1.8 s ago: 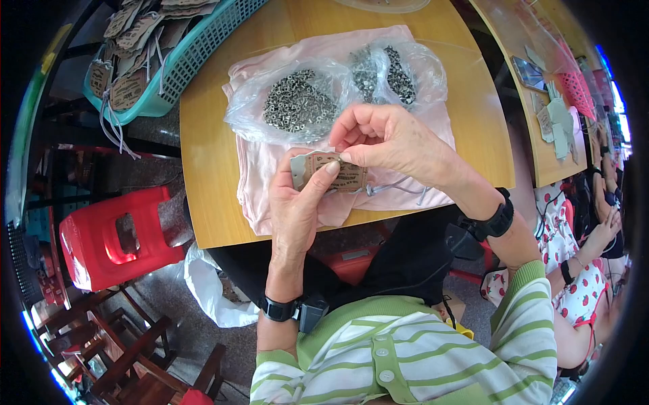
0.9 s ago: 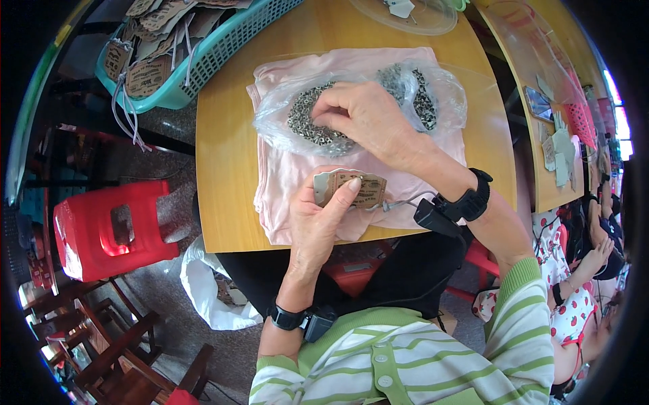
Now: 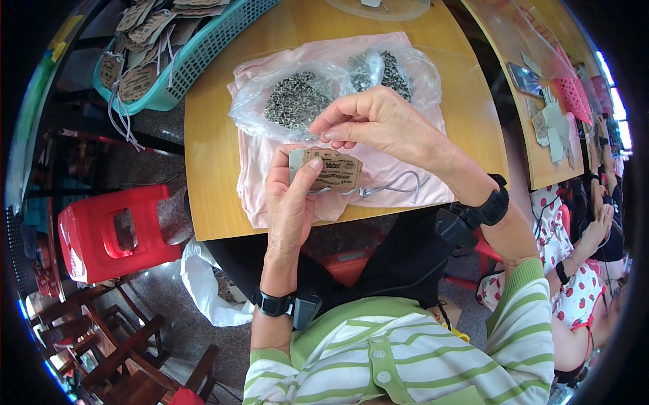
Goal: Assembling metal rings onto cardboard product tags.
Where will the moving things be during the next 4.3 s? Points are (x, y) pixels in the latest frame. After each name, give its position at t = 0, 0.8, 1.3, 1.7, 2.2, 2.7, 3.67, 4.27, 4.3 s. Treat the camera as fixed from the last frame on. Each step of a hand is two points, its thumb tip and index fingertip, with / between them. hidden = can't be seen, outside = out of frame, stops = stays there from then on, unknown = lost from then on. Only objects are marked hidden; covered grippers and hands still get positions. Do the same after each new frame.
brown cardboard tag with grey cord: (327, 170) (332, 171) (334, 175) (336, 176) (339, 172) (335, 172) (384, 167) (387, 161) (388, 162)
left hand: (315, 160)/(310, 146) (319, 162)/(315, 155) (318, 163)/(312, 154) (321, 164)/(314, 154) (327, 159)/(319, 152) (320, 159)/(317, 145) (357, 163)/(348, 151) (375, 200)/(400, 174) (376, 201)/(400, 174)
right hand: (333, 134)/(320, 131) (331, 143)/(320, 139) (330, 147)/(322, 141) (332, 152)/(325, 145) (338, 144)/(325, 141) (350, 148)/(337, 142) (404, 155)/(401, 157) (414, 151)/(411, 151) (415, 150)/(411, 151)

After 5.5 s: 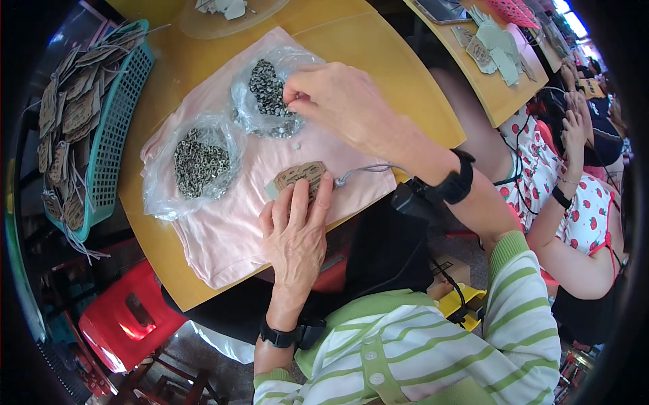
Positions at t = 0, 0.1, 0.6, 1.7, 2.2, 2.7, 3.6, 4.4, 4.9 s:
small silver rivet cap: hidden hidden hidden (324, 140) (326, 164) (324, 164) (324, 169) hidden hidden
left hand: (318, 217)/(328, 178) (319, 215)/(328, 176) (318, 202)/(325, 167) (317, 209)/(327, 170) (317, 211)/(331, 174) (319, 212)/(328, 175) (320, 214)/(331, 179) (298, 195)/(309, 171) (299, 188)/(306, 169)
right hand: (295, 105)/(299, 97) (288, 109)/(291, 101) (280, 95)/(283, 91) (336, 139)/(335, 135) (339, 160)/(334, 157) (335, 159)/(335, 155) (334, 163)/(338, 159) (267, 104)/(270, 98) (240, 80)/(247, 68)

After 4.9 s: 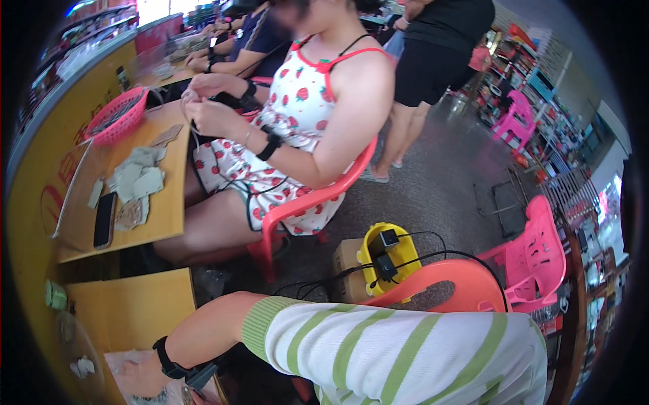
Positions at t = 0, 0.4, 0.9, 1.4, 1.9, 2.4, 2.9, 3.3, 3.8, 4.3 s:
small silver rivet cap: hidden hidden hidden (176, 369) (173, 368) (189, 392) stops
left hand: (204, 401)/(194, 391) (201, 400)/(190, 391) (216, 393)/(197, 382) (227, 396)/(201, 389) (226, 396)/(203, 390) (226, 394)/(201, 389) (227, 392)/(202, 387) stops
right hand: (140, 387)/(133, 379) (177, 374)/(168, 366) (171, 360)/(168, 360) (177, 364)/(173, 363) (175, 365)/(172, 362) (186, 386)/(184, 386) (185, 387)/(184, 385) (184, 385)/(185, 385) (184, 386)/(183, 383) (186, 386)/(181, 380)

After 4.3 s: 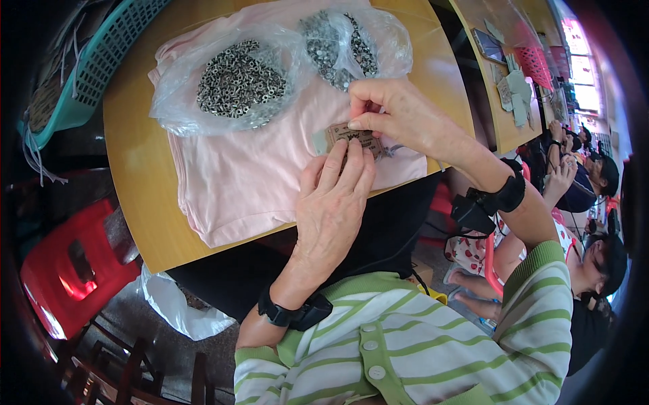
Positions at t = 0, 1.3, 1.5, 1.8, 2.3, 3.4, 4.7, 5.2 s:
brown cardboard tag with grey cord: (349, 141) (349, 141) (349, 141) (349, 141) (349, 141) (349, 141) (339, 278) (206, 340)
left hand: (354, 186)/(368, 151) (345, 185)/(358, 153) (347, 190)/(359, 153) (346, 189)/(361, 150) (351, 189)/(364, 151) (337, 182)/(352, 150) (312, 291)/(306, 268) (178, 341)/(179, 332)
right hand: (357, 123)/(367, 117) (353, 118)/(352, 113) (339, 131)/(338, 128) (336, 130)/(334, 125) (335, 126)/(343, 121) (374, 121)/(375, 113) (367, 271)/(370, 252) (290, 345)/(274, 326)

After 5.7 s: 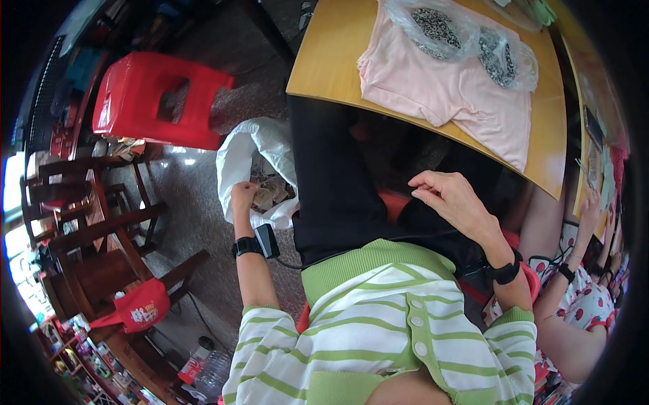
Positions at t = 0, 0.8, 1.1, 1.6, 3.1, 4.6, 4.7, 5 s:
left hand: (255, 189)/(252, 191) (273, 168)/(275, 165) (264, 172)/(261, 168) (289, 188)/(288, 178) (277, 223)/(276, 216) (405, 177)/(405, 176) (400, 168)/(400, 168) (427, 160)/(427, 162)
right hand: (419, 193)/(417, 185) (459, 186)/(460, 181) (456, 185)/(457, 178) (448, 177)/(449, 171) (473, 174)/(469, 163) unknown

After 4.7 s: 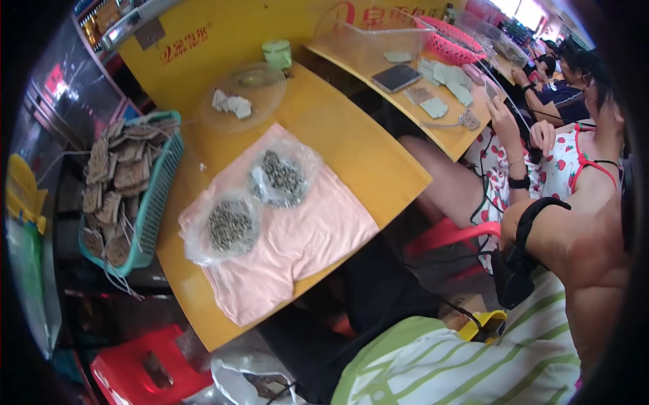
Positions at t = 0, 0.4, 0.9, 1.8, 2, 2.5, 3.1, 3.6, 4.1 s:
brown cardboard tag with grey cord: hidden hidden hidden (107, 175) (84, 192) (284, 292) (251, 295) (248, 297) (247, 303)
left hand: (300, 351)/(303, 345) (302, 345)/(306, 338) (248, 348)/(259, 338) (233, 340)/(237, 335) (235, 332)/(240, 328) (304, 289)/(293, 269) (256, 294)/(242, 282) (253, 299)/(240, 285) (256, 305)/(242, 287)

